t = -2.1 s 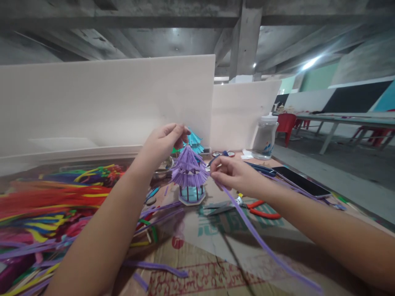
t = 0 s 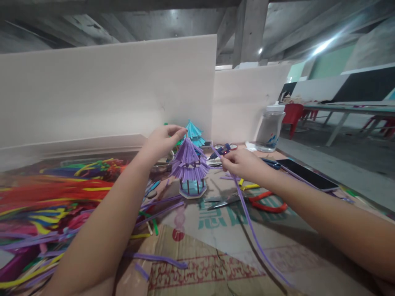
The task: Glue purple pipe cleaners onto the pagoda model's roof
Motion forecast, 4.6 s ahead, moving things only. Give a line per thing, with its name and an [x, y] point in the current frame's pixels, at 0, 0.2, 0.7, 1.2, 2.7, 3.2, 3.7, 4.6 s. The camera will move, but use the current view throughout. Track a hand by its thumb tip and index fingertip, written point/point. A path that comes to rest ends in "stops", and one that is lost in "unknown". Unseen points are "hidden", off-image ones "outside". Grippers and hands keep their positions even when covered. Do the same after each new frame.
long purple pipe cleaner: [244, 209] [233, 211] [239, 210] stops
blue hot glue gun: [222, 151] [222, 151] [222, 151] [220, 151] [240, 115] hidden hidden [221, 143]
left hand: [189, 130]/[186, 136] [192, 134]/[190, 140] [194, 136]/[193, 141] [194, 137]/[192, 141] [195, 140]/[193, 144] stops
right hand: [219, 162]/[227, 173] [213, 169]/[221, 179] [234, 159]/[235, 158] [233, 163]/[231, 153] [237, 127]/[239, 125] [224, 152]/[231, 152] [220, 155]/[232, 151] [219, 154]/[228, 151]

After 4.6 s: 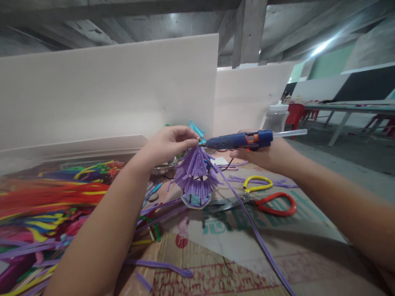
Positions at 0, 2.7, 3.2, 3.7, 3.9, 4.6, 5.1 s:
blue hot glue gun: [242, 141] [239, 141] [240, 143] [241, 145] [241, 145] [242, 150] [241, 155]
right hand: [224, 155]/[233, 152] [228, 152]/[231, 147] [227, 155]/[231, 149] [227, 158]/[234, 152] [227, 160]/[234, 152] [229, 167]/[236, 159] [230, 174]/[229, 161]

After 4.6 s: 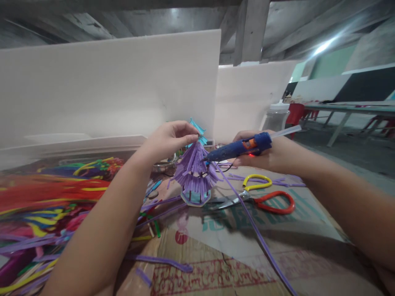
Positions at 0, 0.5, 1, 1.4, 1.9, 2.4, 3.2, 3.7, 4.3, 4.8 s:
blue hot glue gun: [243, 148] [241, 153] [243, 158] [243, 156] [243, 157] [243, 156] [242, 152] [242, 148] [242, 143] [243, 141]
right hand: [229, 165]/[236, 157] [231, 171]/[230, 159] [235, 178]/[232, 167] [235, 175]/[237, 163] [233, 174]/[234, 159] [232, 173]/[233, 158] [231, 168]/[238, 156] [229, 164]/[237, 154] [229, 157]/[238, 151] [226, 153]/[236, 147]

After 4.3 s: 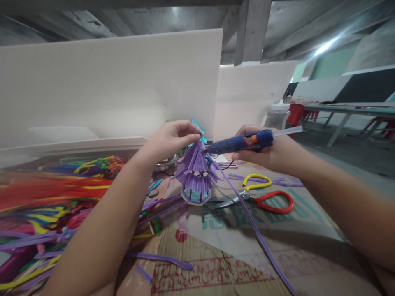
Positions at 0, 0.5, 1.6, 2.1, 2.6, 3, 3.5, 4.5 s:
long purple pipe cleaner: [247, 211] [247, 211] [247, 211] [247, 211] [247, 211] [247, 211] [253, 212] [251, 201]
blue hot glue gun: hidden hidden [249, 124] [227, 149] stops
left hand: [201, 138]/[200, 138] [201, 138]/[199, 138] [200, 136]/[198, 139] [202, 135]/[199, 138] [201, 134]/[199, 138] [193, 127]/[191, 130] [194, 128]/[192, 131] [202, 135]/[199, 139]
right hand: [230, 157]/[238, 150] [227, 153]/[237, 147] [237, 134]/[237, 139] [226, 155]/[227, 153] [235, 164]/[232, 154] [236, 154]/[239, 157] [219, 175]/[225, 183] [212, 148]/[221, 158]

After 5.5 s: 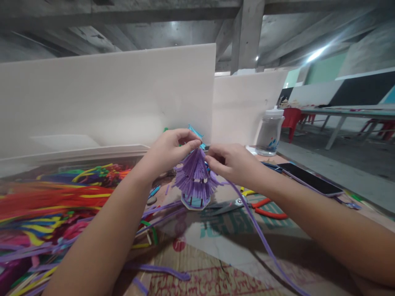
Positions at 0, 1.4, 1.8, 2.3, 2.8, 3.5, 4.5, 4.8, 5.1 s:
long purple pipe cleaner: [250, 215] [245, 217] [235, 218] [223, 229] [221, 228] stops
left hand: [202, 142]/[200, 147] [201, 147]/[206, 145] [199, 148]/[202, 144] [198, 147]/[201, 142] [197, 148]/[201, 143] [198, 148]/[200, 145] [196, 136]/[195, 146] [194, 136]/[191, 149] [192, 133]/[192, 140]
right hand: [206, 159]/[214, 166] [202, 161]/[205, 163] [206, 165]/[219, 175] [200, 180]/[206, 195] [199, 179]/[205, 194] [200, 177]/[206, 193] [216, 170]/[199, 161] [215, 172]/[199, 161] [208, 173]/[204, 158]

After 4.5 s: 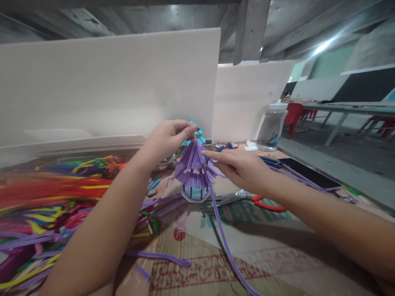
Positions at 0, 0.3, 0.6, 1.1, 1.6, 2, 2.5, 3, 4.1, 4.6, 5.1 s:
purple-roofed pagoda model: [195, 171] [195, 171] [196, 171] [196, 170] [202, 169] [206, 170] [209, 177] [206, 175] [196, 177] [197, 178] [202, 160]
long purple pipe cleaner: [218, 219] [218, 218] [219, 219] [217, 219] [231, 213] [248, 204] [256, 205] [255, 199] [242, 200] [236, 202] [230, 194]
left hand: [198, 128]/[197, 139] [196, 128]/[193, 141] [193, 125]/[193, 133] [184, 127]/[190, 122] [179, 121]/[188, 118] [183, 123]/[189, 115] [186, 123]/[190, 115] [184, 127]/[188, 116] [186, 127]/[190, 122] [188, 126]/[192, 123] [174, 164]/[176, 162]
right hand: [218, 162]/[201, 154] [216, 165]/[200, 154] [209, 166]/[206, 152] [206, 168]/[208, 161] [212, 160]/[210, 154] [214, 162]/[211, 154] [215, 167]/[210, 157] [214, 166]/[212, 158] [219, 181]/[203, 156] [213, 190]/[212, 189] [207, 170]/[205, 169]

